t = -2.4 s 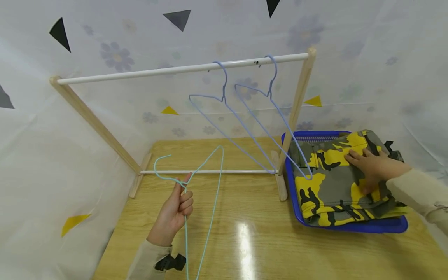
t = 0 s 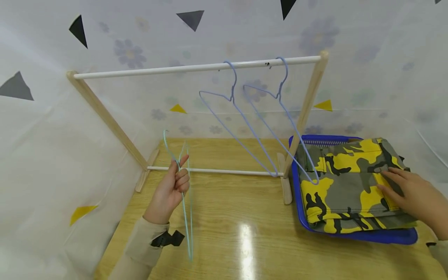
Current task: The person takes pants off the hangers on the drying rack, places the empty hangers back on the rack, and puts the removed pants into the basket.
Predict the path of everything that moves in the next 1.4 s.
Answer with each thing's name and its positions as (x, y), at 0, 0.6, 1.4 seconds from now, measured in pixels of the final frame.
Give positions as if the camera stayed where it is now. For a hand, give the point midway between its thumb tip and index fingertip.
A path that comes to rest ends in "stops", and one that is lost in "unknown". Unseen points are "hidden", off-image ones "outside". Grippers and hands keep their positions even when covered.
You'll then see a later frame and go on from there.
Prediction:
mint green wire hanger: (186, 188) (188, 164) (194, 131)
left hand: (182, 157) (179, 136) (183, 100)
right hand: (381, 180) (368, 180) (353, 183)

